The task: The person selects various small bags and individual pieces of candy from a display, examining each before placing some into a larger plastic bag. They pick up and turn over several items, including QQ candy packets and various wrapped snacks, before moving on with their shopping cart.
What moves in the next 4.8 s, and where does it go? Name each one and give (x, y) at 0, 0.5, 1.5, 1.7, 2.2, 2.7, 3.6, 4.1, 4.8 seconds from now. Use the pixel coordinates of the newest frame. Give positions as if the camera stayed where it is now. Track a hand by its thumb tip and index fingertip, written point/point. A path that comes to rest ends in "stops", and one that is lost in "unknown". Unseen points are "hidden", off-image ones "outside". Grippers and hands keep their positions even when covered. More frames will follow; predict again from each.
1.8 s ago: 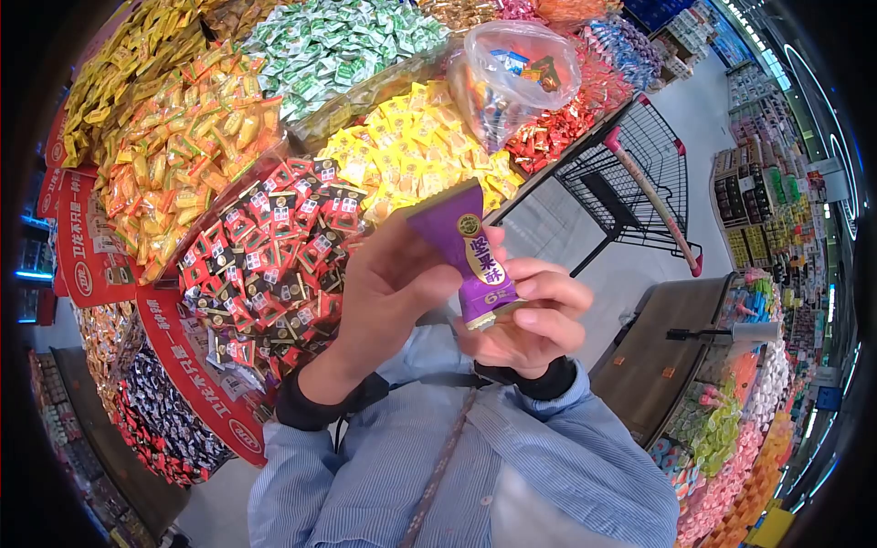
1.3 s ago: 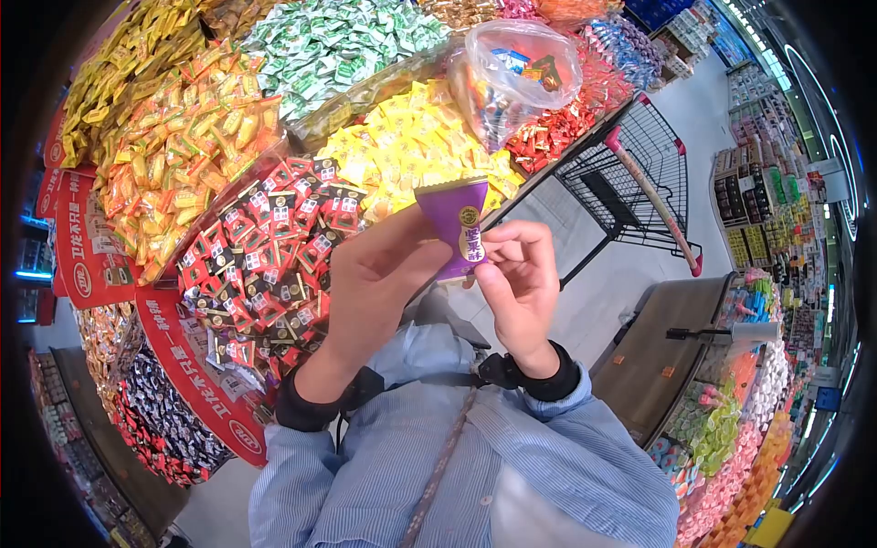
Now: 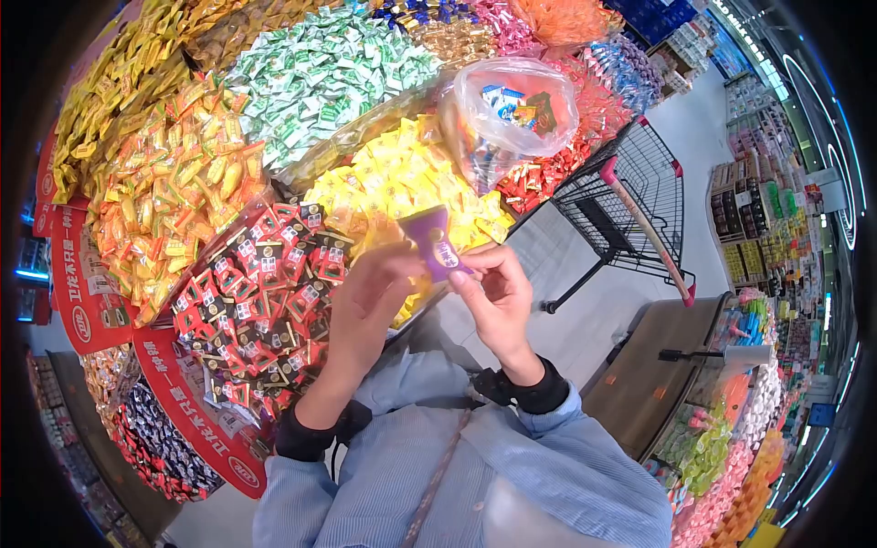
purple wrapped candy: (436, 244) (511, 99) hidden hidden hidden hidden hidden hidden hidden
white and blue nougat candy: hidden hidden hidden (380, 306) (481, 246) (523, 287) (517, 267) (521, 269) (529, 278)
left hand: (406, 280)/(404, 249) (344, 268)/(348, 250) (379, 327)/(380, 321) (369, 309)/(368, 305) (435, 223)/(431, 230) (462, 304)/(478, 305) (496, 294)/(486, 248) (495, 292)/(493, 256) (500, 304)/(495, 263)
right hand: (454, 277)/(464, 260) (538, 113)/(536, 99) (462, 267)/(451, 260) (463, 261)/(454, 253) (539, 216)/(496, 243) (543, 300)/(559, 264) (539, 277)/(565, 252) (544, 274)/(566, 250) (548, 285)/(580, 248)

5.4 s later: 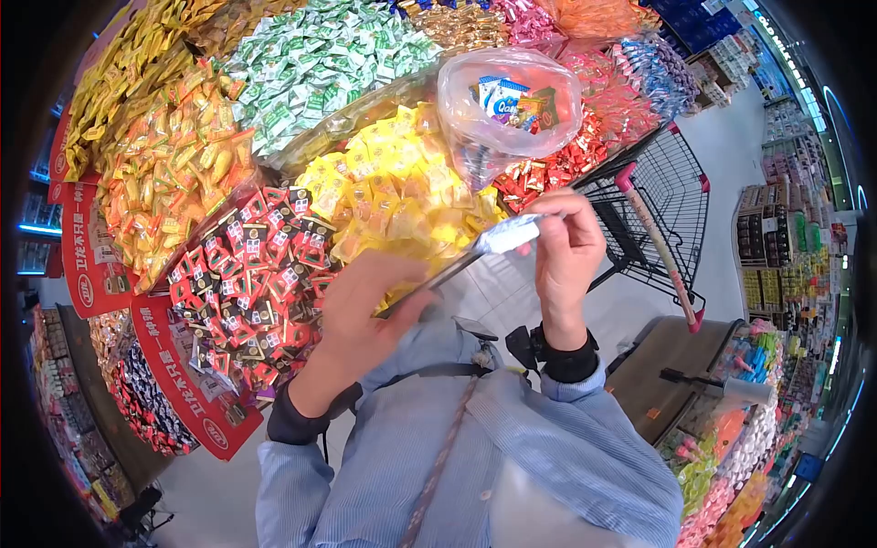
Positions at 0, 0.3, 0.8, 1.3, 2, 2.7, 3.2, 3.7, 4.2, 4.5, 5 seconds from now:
white and blue nougat candy: (510, 234) (518, 96) hidden hidden hidden hidden hidden hidden hidden hidden hidden
left hand: (422, 291)/(417, 267) (385, 285)/(382, 266) (355, 300)/(351, 282) (325, 308)/(320, 292) (326, 305)/(325, 289) (311, 327)/(307, 314) (319, 343)/(318, 330) (344, 400)/(341, 389) (313, 421)/(310, 412) (255, 500)/(247, 502) (202, 470)/(194, 466)
right hand: (537, 219)/(540, 209) (537, 114)/(548, 102) (516, 163)/(517, 152) (430, 262)/(429, 255) (397, 303)/(395, 297) (389, 324)/(387, 317) (452, 358)/(448, 353) (437, 389)/(434, 385) (383, 390)/(381, 384) (304, 405)/(301, 397) (225, 399)/(237, 393)

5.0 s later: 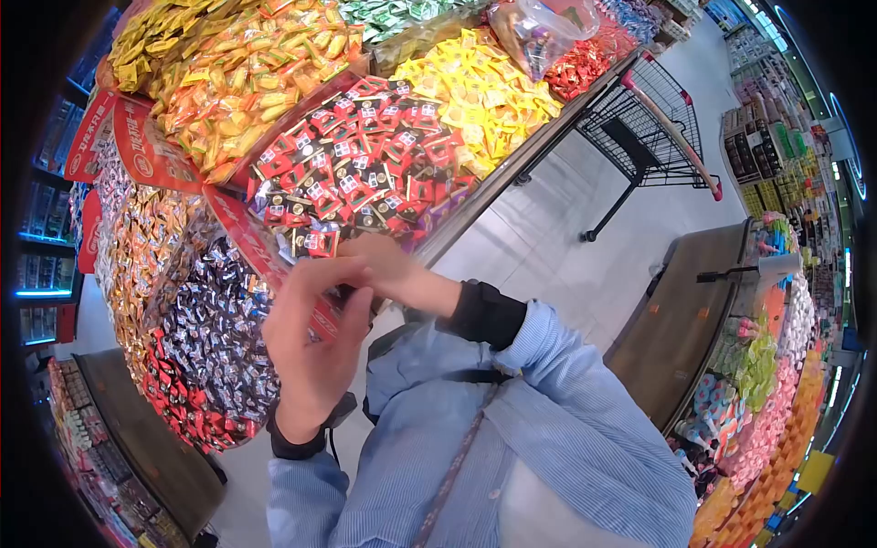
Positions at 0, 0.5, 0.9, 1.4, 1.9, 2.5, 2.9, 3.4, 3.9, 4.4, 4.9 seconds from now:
cream candy with black label: hidden hidden (497, 172) (593, 169) (637, 178) (631, 167) (605, 153) (600, 159) (613, 159) (624, 176) (619, 170)
left hand: (354, 292)/(354, 262) (468, 254)/(479, 223) (481, 203)/(488, 161) (547, 201)/(550, 155) (600, 156)/(611, 135) (608, 150)/(619, 136) (590, 126)/(586, 124) (587, 128)/(582, 130) (608, 144)/(607, 132) stops
right hand: (337, 275)/(351, 269) (367, 268)/(368, 270) (526, 177)/(520, 182) (627, 169)/(617, 176) (637, 203)/(655, 192) (624, 200)/(639, 192) (625, 181)/(632, 156) (612, 181)/(622, 158) (622, 174)/(615, 158) (628, 212)/(630, 185) (626, 200)/(627, 178)

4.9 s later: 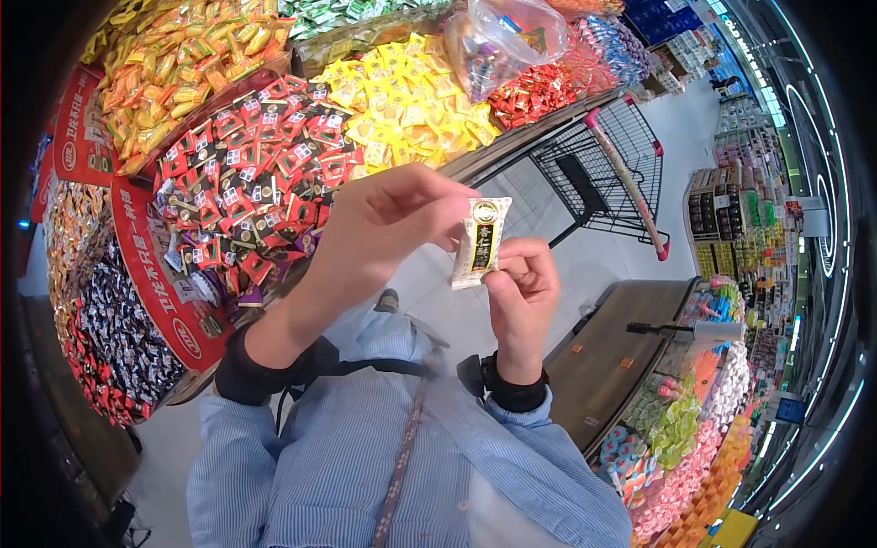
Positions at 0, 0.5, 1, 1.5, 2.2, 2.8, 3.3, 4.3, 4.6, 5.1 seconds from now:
cream candy with black label: (480, 244) (474, 238) (481, 260) (481, 253) (464, 263) (470, 270) (473, 257) (472, 252) (472, 251) (487, 262)
left hand: (457, 203)/(474, 200) (454, 211)/(469, 197) (464, 247)/(482, 220) (456, 225)/(459, 220) (459, 215)/(457, 222) (457, 223)/(464, 222) (453, 250)/(474, 221) (467, 287)/(471, 268) (452, 263)/(457, 219) (460, 278)/(475, 236)
right hand: (488, 279)/(501, 250) (484, 267)/(491, 245) (498, 273)/(485, 258) (491, 291)/(503, 245) (476, 298)/(482, 263) (487, 315)/(491, 266) (492, 268)/(473, 254) (518, 274)/(498, 266) (527, 267)/(515, 262) (565, 259)/(534, 249)

